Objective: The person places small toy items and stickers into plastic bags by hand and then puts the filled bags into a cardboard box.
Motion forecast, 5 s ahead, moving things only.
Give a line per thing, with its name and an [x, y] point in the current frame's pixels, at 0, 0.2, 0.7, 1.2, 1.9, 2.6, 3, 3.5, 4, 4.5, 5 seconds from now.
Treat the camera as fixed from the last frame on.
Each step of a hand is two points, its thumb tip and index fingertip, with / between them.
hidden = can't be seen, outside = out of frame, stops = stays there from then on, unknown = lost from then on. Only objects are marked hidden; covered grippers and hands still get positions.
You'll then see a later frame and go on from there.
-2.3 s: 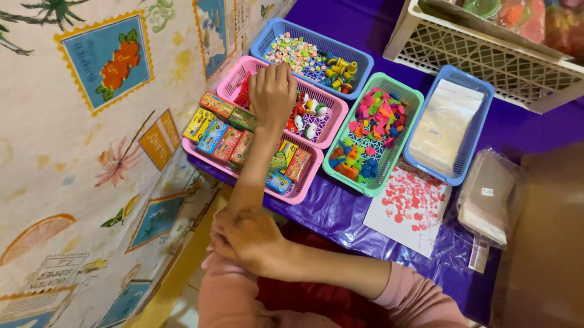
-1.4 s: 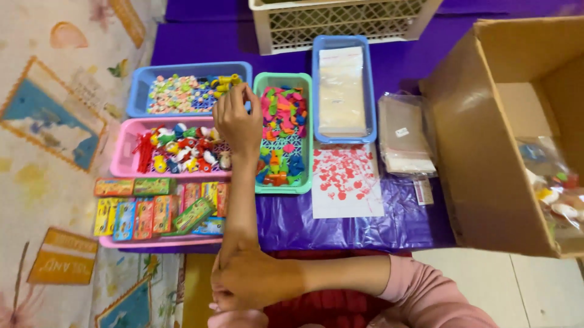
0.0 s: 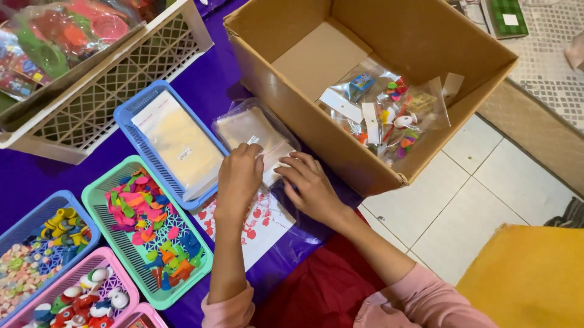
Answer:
clear plastic bag: hidden hidden hidden [267, 164] [267, 170] [279, 166] [290, 164] [266, 175] [199, 210] [158, 271] outside
left hand: [260, 160]/[261, 154] [263, 156]/[264, 150] [258, 156]/[264, 147] [259, 157]/[264, 151] [260, 165]/[268, 159] [264, 171]/[266, 157] [271, 170]/[270, 167] [246, 171]/[244, 168] [162, 210]/[169, 209] [148, 284]/[151, 287] outside
right hand: [286, 179]/[278, 172] [279, 181]/[268, 171] [271, 176]/[264, 161] [271, 169]/[267, 170] [275, 168]/[273, 166] [297, 159]/[290, 158] [320, 158]/[315, 154] [296, 166]/[289, 164] [228, 187]/[238, 176] [167, 274]/[146, 255] outside

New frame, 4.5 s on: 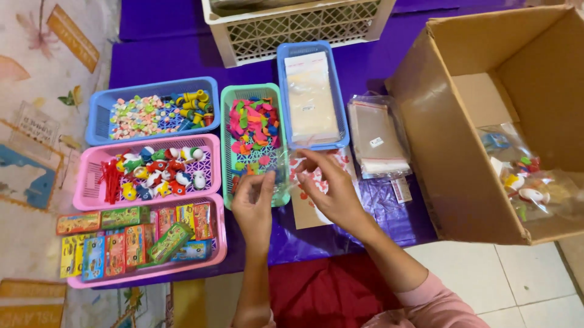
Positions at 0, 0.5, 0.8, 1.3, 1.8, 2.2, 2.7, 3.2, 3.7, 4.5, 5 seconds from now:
clear plastic bag: [290, 169] [222, 198] [182, 209] [126, 227] [122, 197] [111, 172] [123, 164] [125, 164] [131, 169] [133, 171] [129, 172]
small green bead: hidden hidden hidden hidden hidden hidden hidden [142, 109] [121, 138] [141, 138] [136, 147]
left hand: [273, 175]/[271, 179] [210, 212]/[211, 203] [172, 216]/[182, 212] [120, 240]/[129, 231] [103, 223]/[113, 217] [91, 194]/[112, 184] [105, 180]/[125, 173] [104, 180]/[123, 175] [108, 181]/[127, 177] [115, 181]/[130, 172] [135, 181]/[135, 179]
right hand: [299, 175]/[298, 150] [233, 202]/[228, 200] [198, 208]/[194, 212] [187, 153]/[177, 155] [171, 121]/[162, 121] [172, 114]/[169, 113] [182, 127]/[173, 118] [150, 113]/[142, 107] [133, 143]/[119, 137] [146, 142]/[137, 133] [138, 153]/[135, 144]

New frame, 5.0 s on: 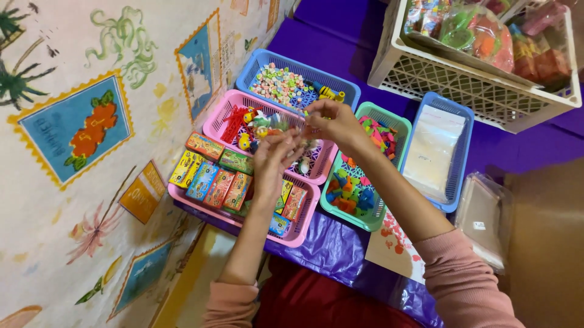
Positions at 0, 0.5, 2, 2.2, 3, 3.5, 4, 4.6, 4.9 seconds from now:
clear plastic bag: [287, 129] [289, 125] [292, 129] [287, 129] [287, 128] [283, 118] [267, 114] stops
small green bead: [306, 113] [309, 108] [295, 127] [291, 128] [281, 137] [276, 142] [267, 142] stops
small pink bead: hidden hidden hidden hidden hidden [282, 144] [272, 138] [272, 142] [271, 145]
left hand: [291, 140]/[287, 137] [282, 137]/[282, 127] [283, 138]/[289, 125] [279, 137]/[287, 124] [285, 137]/[290, 124] [264, 135]/[269, 128] [250, 130]/[255, 126] stops
right hand: [306, 119]/[305, 110] [309, 114]/[309, 108] [308, 123]/[300, 122] [308, 113]/[298, 113] [304, 121]/[297, 119] [318, 67]/[311, 70] [289, 84]/[285, 81] [287, 82]/[285, 77] [298, 77]/[294, 72]

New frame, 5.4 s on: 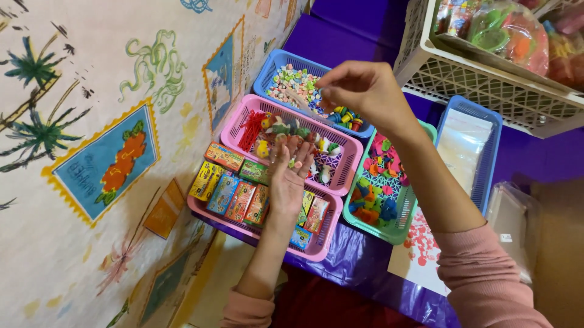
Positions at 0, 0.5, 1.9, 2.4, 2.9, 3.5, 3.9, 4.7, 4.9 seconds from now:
small blue bead: hidden hidden [296, 122] [288, 145] [286, 147] stops
left hand: [286, 150]/[285, 140] [284, 147]/[289, 137] [292, 149]/[297, 135] [279, 147]/[289, 132] [279, 147]/[285, 137] [264, 142]/[287, 126] [267, 141]/[290, 127] [273, 145]/[287, 130] [273, 146]/[287, 131]
right hand: [323, 89]/[317, 89] [310, 113]/[304, 105] [301, 123]/[296, 117] [299, 111]/[286, 109] [324, 91]/[317, 89] [312, 100]/[310, 94] [309, 104]/[312, 96] [321, 87]/[320, 84] [321, 90]/[315, 87]

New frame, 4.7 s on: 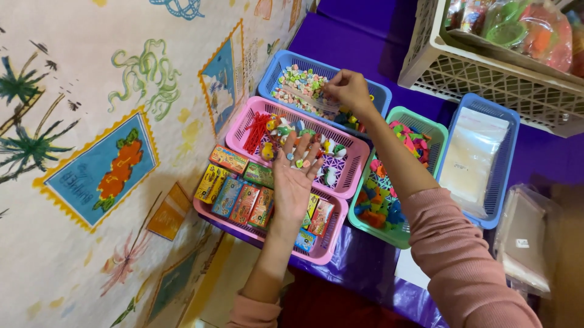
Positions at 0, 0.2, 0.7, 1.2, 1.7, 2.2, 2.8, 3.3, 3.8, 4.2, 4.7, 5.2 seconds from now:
clear plastic bag: [301, 127] [302, 128] [302, 126] [318, 133] [330, 148] [332, 152] [327, 155] [324, 158] [320, 154] [298, 137] [303, 131] [304, 132]
small green bead: [299, 163] [299, 164] [300, 161] [307, 166] [319, 173] [319, 171] [316, 171] [313, 171] [310, 171] [294, 165] [298, 162] [302, 164]
small pink bead: [307, 164] [306, 164] [307, 162] [315, 167] [326, 175] [325, 175] [322, 175] [319, 175] [317, 176] [300, 169] [305, 167] [308, 169]
small blue bead: [290, 156] [290, 157] [291, 154] [302, 158] [314, 163] [314, 162] [309, 163] [306, 164] [303, 165] [286, 162] [290, 159] [294, 160]
small white and pink bead: hidden hidden hidden [340, 73] hidden hidden hidden hidden [309, 159] [287, 156] [292, 153] [296, 154]
left hand: [278, 151]/[293, 135] [278, 152]/[293, 136] [279, 150]/[293, 135] [296, 150]/[310, 135] [308, 158]/[321, 140] [307, 155]/[322, 138] [297, 151]/[319, 142] [294, 152]/[318, 140] [293, 154]/[313, 142] [275, 155]/[288, 145] [274, 152]/[290, 141] [279, 153]/[294, 142]
right hand: [328, 89]/[327, 86] [329, 92]/[323, 89] [322, 106]/[325, 107] [341, 72]/[338, 75] [350, 122]/[344, 120] [344, 130]/[337, 135] [332, 138]/[321, 144] [331, 144]/[318, 139] [331, 145]/[306, 120] [343, 91]/[332, 91] [342, 91]/[337, 90] [339, 95]/[340, 90]

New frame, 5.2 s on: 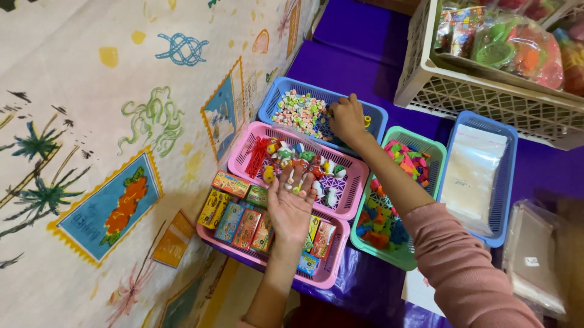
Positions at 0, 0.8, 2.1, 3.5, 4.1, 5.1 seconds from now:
clear plastic bag: [297, 159] [299, 158] [310, 169] [308, 155] [297, 155] [297, 154]
small green bead: hidden hidden [313, 168] [306, 187] [297, 184] [298, 185]
left hand: [274, 180]/[288, 168] [276, 180]/[287, 165] [303, 189]/[302, 161] [283, 179]/[296, 159] [272, 180]/[283, 162] [269, 182]/[282, 161]
right hand: [333, 118]/[334, 113] [330, 127]/[334, 125] [321, 164]/[310, 163] [338, 116]/[325, 114] [318, 125]/[309, 121] [310, 118]/[313, 114]

